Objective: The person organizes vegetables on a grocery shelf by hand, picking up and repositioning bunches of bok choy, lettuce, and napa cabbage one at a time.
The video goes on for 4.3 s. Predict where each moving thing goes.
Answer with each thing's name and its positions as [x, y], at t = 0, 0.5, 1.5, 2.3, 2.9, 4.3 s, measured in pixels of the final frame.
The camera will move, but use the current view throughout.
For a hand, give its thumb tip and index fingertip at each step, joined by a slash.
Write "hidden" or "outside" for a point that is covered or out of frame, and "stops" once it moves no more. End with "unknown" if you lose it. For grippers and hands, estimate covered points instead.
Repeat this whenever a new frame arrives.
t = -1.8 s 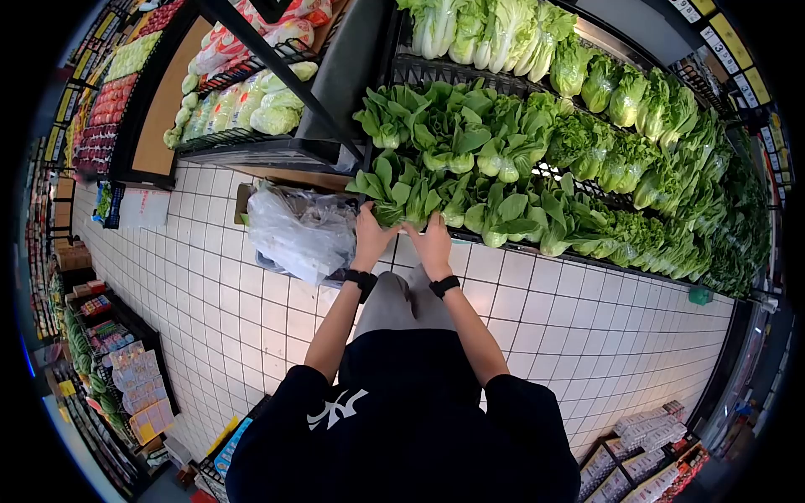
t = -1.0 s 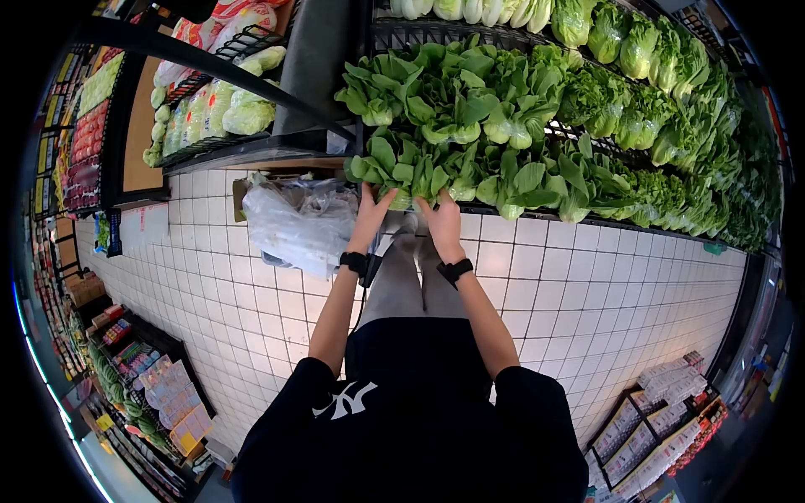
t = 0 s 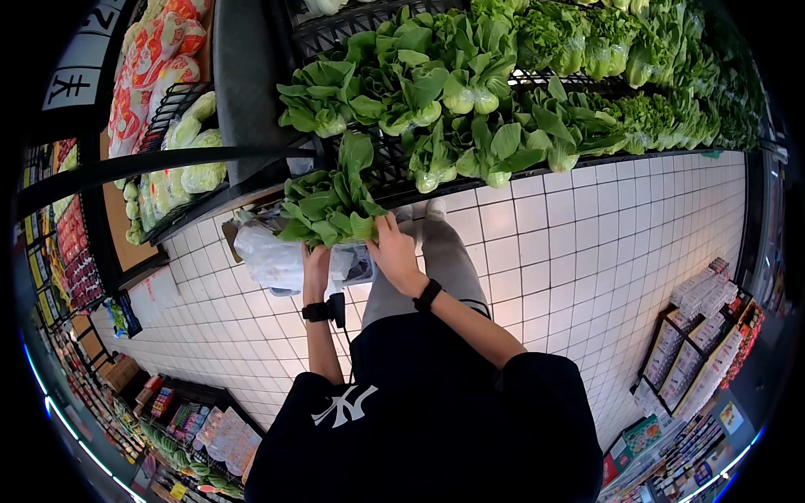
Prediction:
bok choy bunch: [332, 205] [358, 177] [365, 181] [363, 185] [375, 182] [358, 182]
left hand: [327, 239]/[314, 218] [357, 200]/[338, 180] [378, 209]/[362, 192] [341, 201]/[331, 183] [352, 203]/[344, 187] [351, 205]/[337, 203]
right hand: [371, 234]/[380, 214] [391, 192]/[407, 176] [395, 190]/[408, 177] [398, 182]/[397, 181] [395, 179]/[391, 178] [395, 197]/[393, 194]

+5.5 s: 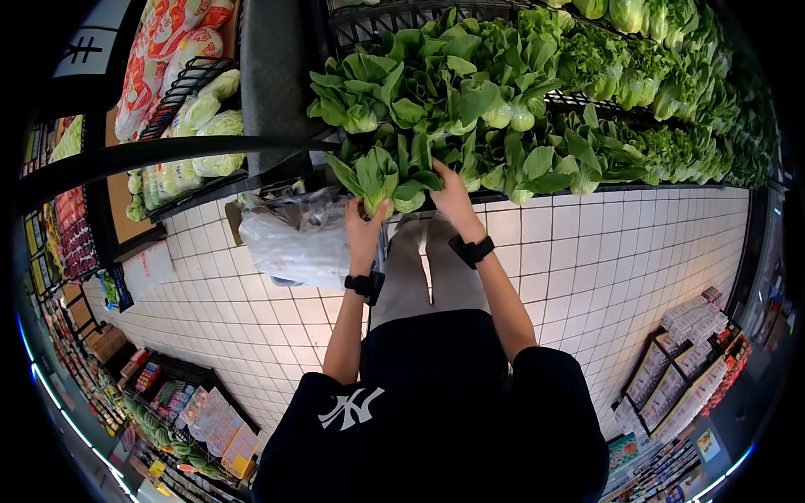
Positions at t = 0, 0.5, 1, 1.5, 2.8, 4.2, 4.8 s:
bok choy bunch: [527, 172] [527, 172] [527, 172] [527, 172] [518, 169] stops
left hand: [383, 199]/[369, 192] [389, 200]/[363, 194] [454, 206]/[447, 199] [460, 188]/[445, 190] [511, 183]/[495, 179] [511, 201]/[492, 187] [532, 209]/[523, 205]
right hand: [422, 177]/[426, 152] [460, 194]/[459, 182] [475, 195]/[485, 184] [473, 195]/[483, 180] [516, 188]/[539, 174] [525, 196]/[537, 183] [577, 180]/[612, 177]

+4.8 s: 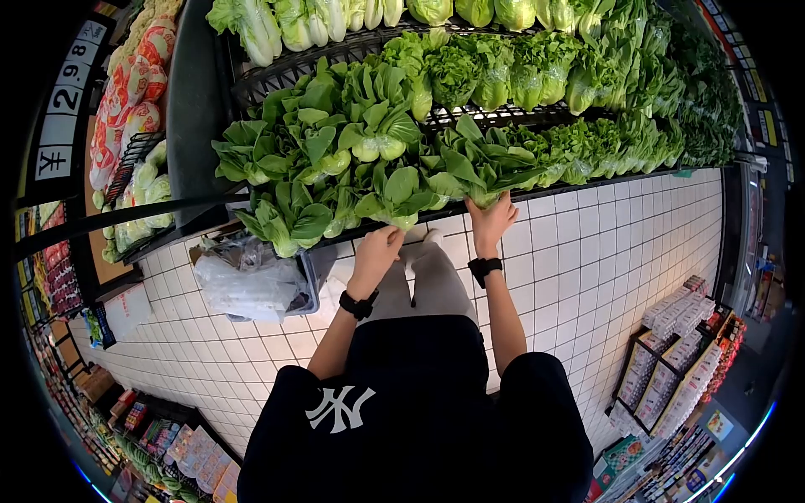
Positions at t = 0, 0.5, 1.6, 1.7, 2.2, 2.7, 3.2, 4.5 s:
left hand: [404, 232]/[401, 230] [444, 204]/[423, 186] [446, 192]/[434, 187] [443, 193]/[428, 188] [454, 195]/[432, 187] [500, 201]/[476, 191] [493, 192]/[474, 198] [493, 194]/[477, 194]
right hand: [468, 195]/[509, 185] [481, 199]/[520, 181] [490, 204]/[519, 177] [487, 205]/[515, 179] [487, 200]/[509, 180] [558, 182]/[574, 169] [545, 173]/[571, 161] [608, 185]/[612, 177]

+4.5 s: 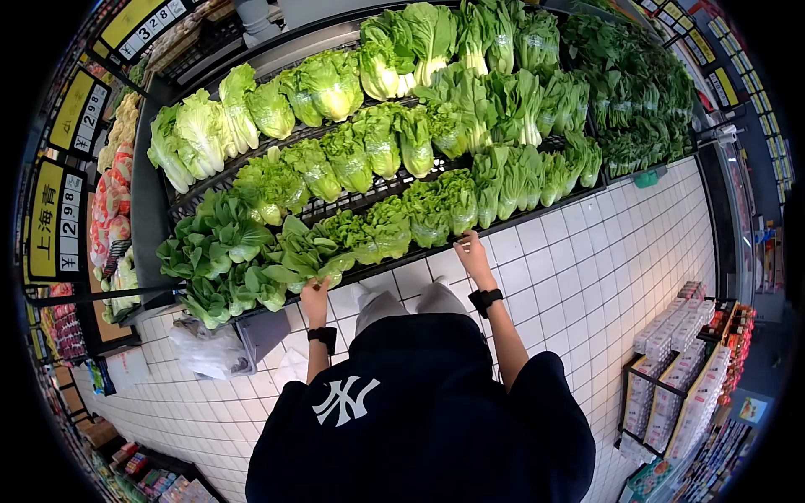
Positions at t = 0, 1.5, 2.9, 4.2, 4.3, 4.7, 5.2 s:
left hand: [328, 276]/[319, 277] [413, 210]/[403, 198] [429, 141]/[403, 140] [395, 154]/[378, 149] [395, 155]/[368, 147] [391, 148]/[365, 145] [387, 147]/[380, 152]
right hand: [455, 241]/[465, 231] [485, 200]/[485, 190] [441, 131]/[465, 117] [431, 155]/[445, 145] [420, 149]/[437, 143] [412, 144]/[432, 145] [417, 142]/[437, 144]

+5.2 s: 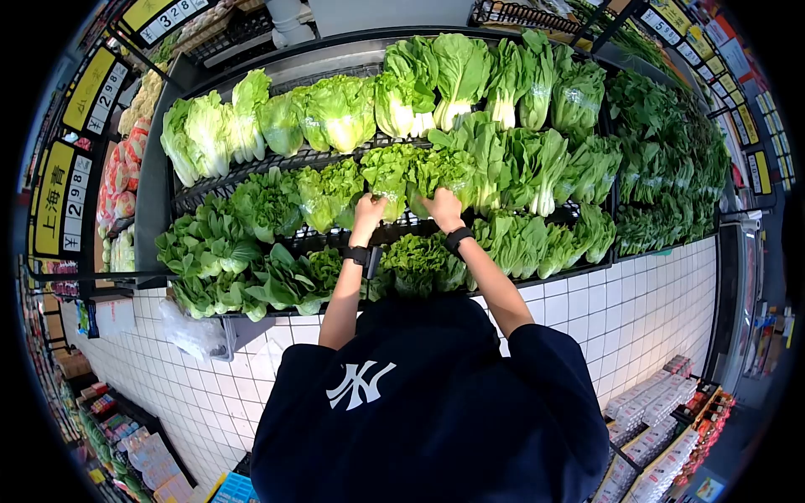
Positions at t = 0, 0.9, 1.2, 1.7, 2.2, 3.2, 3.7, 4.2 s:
left hand: [384, 195]/[377, 198] [356, 199]/[335, 201] [359, 201]/[331, 197] [353, 206]/[336, 203] [367, 208]/[352, 205] [357, 218]/[354, 207] [362, 304]/[362, 295] [320, 326]/[320, 318]
right hand: [417, 195]/[438, 200] [416, 202]/[434, 205] [420, 201]/[436, 206] [426, 204]/[441, 196] [451, 199]/[461, 191] [427, 187]/[430, 168] [412, 258]/[409, 246] [396, 286]/[397, 272]

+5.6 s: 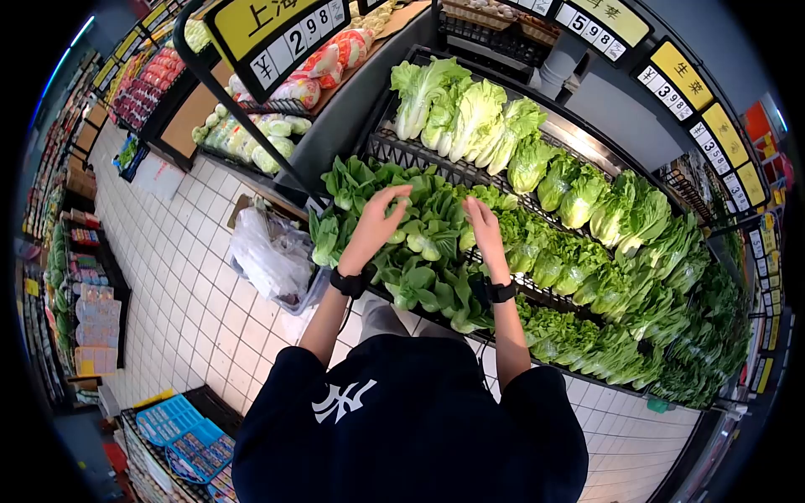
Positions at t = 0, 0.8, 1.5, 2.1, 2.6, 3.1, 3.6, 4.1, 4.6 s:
leafy napa cabbage: [409, 96] [406, 91] [411, 99] [409, 99] [403, 101] [397, 91] [394, 91] [393, 86] [394, 84]
left hand: [405, 199]/[410, 184] [390, 98]/[394, 98] [398, 109]/[399, 108] [402, 107]/[406, 101] [404, 108]/[406, 97] [396, 97]/[389, 92] [397, 99]/[388, 94] [399, 100]/[387, 89] [424, 109]/[424, 106]
right hand: [472, 199]/[467, 196] [422, 99]/[428, 115] [408, 90]/[422, 104] [412, 90]/[428, 99] [417, 93]/[427, 101] [415, 87]/[423, 96] [414, 92]/[427, 101] [418, 96]/[426, 104] [459, 125]/[467, 138]

